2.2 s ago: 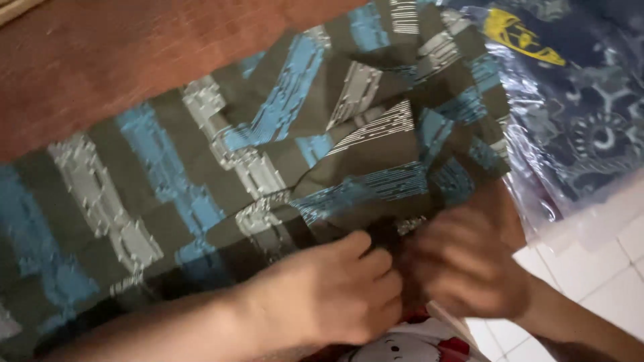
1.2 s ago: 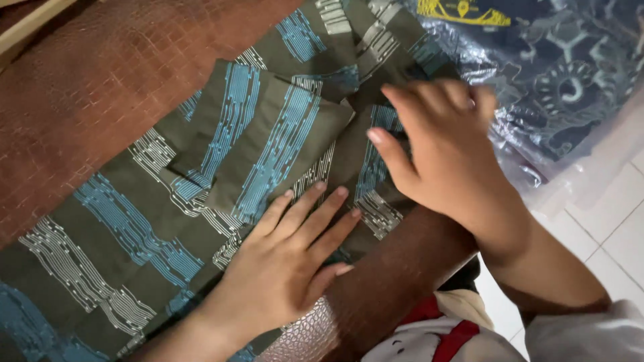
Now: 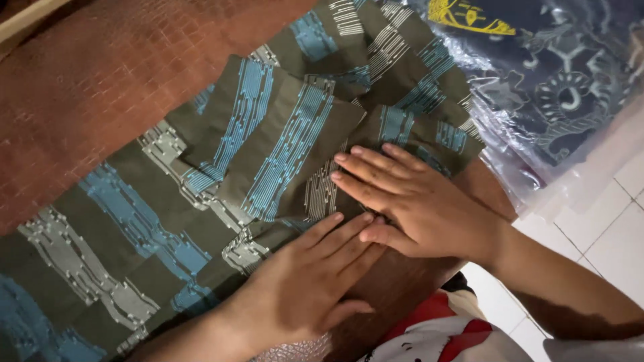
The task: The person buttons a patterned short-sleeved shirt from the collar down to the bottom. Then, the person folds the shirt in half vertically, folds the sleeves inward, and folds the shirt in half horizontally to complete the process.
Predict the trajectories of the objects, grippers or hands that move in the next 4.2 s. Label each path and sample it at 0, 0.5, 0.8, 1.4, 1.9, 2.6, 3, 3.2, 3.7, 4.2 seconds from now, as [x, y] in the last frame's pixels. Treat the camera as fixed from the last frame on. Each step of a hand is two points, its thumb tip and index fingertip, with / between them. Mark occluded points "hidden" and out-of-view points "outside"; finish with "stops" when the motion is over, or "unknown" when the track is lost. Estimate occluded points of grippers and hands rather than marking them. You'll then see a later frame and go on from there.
olive shirt with blue and white stripes: [226, 191] [222, 232] [223, 238] [225, 236] [217, 222] [228, 230] [234, 234] [233, 233] [237, 232] [238, 230]
left hand: [373, 310]/[381, 237] [209, 159]/[185, 140] [229, 162]/[214, 163] [277, 192]/[265, 191] [360, 309]/[365, 307] [219, 175]/[187, 143] [254, 203]/[247, 167] [254, 190]/[208, 137] [279, 222]/[245, 169] [272, 231]/[280, 176]
right hand: [362, 234]/[338, 174] [358, 215]/[342, 165] [343, 210]/[335, 165] [347, 208]/[338, 163] [413, 182]/[426, 120] [373, 226]/[348, 190] stops

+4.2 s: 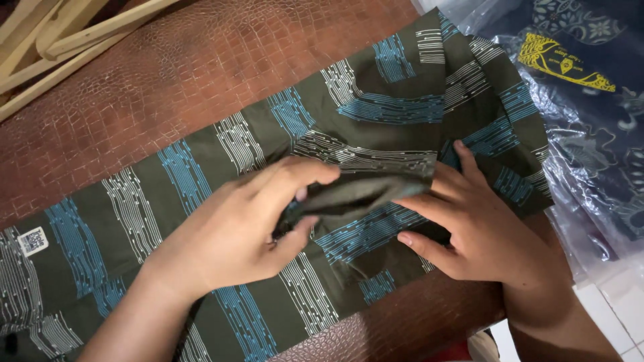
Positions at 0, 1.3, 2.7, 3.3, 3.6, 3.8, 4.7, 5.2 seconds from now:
olive shirt with blue and white stripes: [277, 211] [272, 210] [267, 214] [201, 273] [160, 321] outside outside outside
left hand: [308, 218]/[327, 166] [300, 196]/[327, 147] [354, 287]/[339, 159] [278, 310]/[250, 246] outside outside outside outside
right hand: [404, 238]/[387, 198] [399, 213]/[394, 190] [375, 257]/[375, 175] [348, 334]/[312, 260] [239, 357]/[198, 315] outside outside outside

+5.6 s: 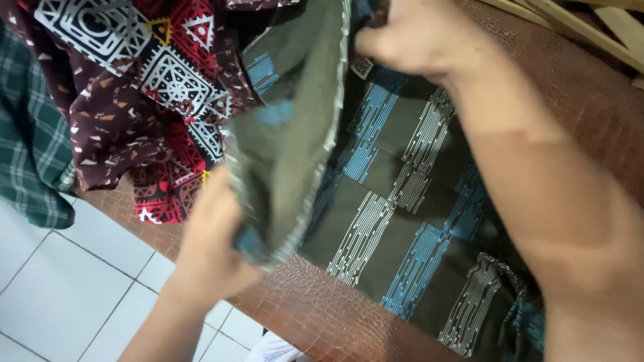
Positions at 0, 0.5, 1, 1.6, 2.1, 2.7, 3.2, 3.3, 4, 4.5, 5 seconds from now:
olive shirt with blue and white stripes: [402, 196] [442, 216] [451, 220] [463, 223] [461, 225] [460, 224] [467, 224] [468, 219] [465, 233] [467, 246] [541, 303]
left hand: [286, 230]/[276, 191] [294, 267]/[345, 211] [322, 229]/[327, 170] [296, 222]/[283, 152] [317, 198]/[331, 159] [328, 199]/[337, 152] [360, 212]/[341, 144] [360, 217]/[341, 145] [295, 242]/[300, 206] [270, 237]/[258, 221] [317, 291]/[291, 254]
right hand: [368, 49]/[347, 27] [440, 77]/[395, 40] [418, 92]/[376, 55] [403, 114]/[380, 76] [420, 65]/[397, 65] [384, 36]/[380, 45] [325, 123]/[312, 87] [328, 126]/[309, 84] [373, 92]/[324, 74] [367, 128]/[329, 117] [485, 164]/[461, 167]

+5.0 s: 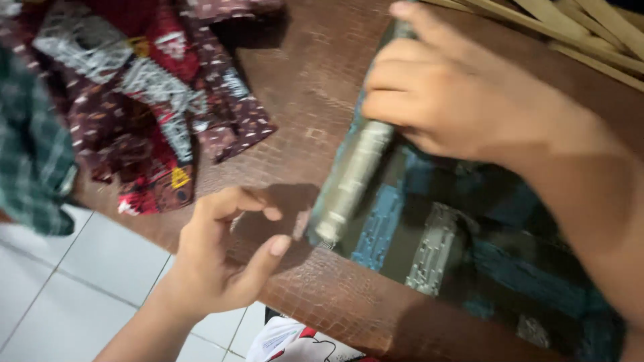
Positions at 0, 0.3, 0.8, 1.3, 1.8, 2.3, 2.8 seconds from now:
olive shirt with blue and white stripes: [463, 216] [527, 214] outside [580, 252] [569, 253] [549, 241] [582, 225]
left hand: [281, 236]/[252, 201] [347, 238]/[345, 211] [546, 250]/[555, 218] [520, 283]/[515, 213] outside/[555, 337] [544, 128]/[543, 114] [578, 79]/[568, 113]
right hand: [402, 115]/[382, 117] [590, 181]/[568, 183] outside outside outside [610, 142]/[615, 136] outside

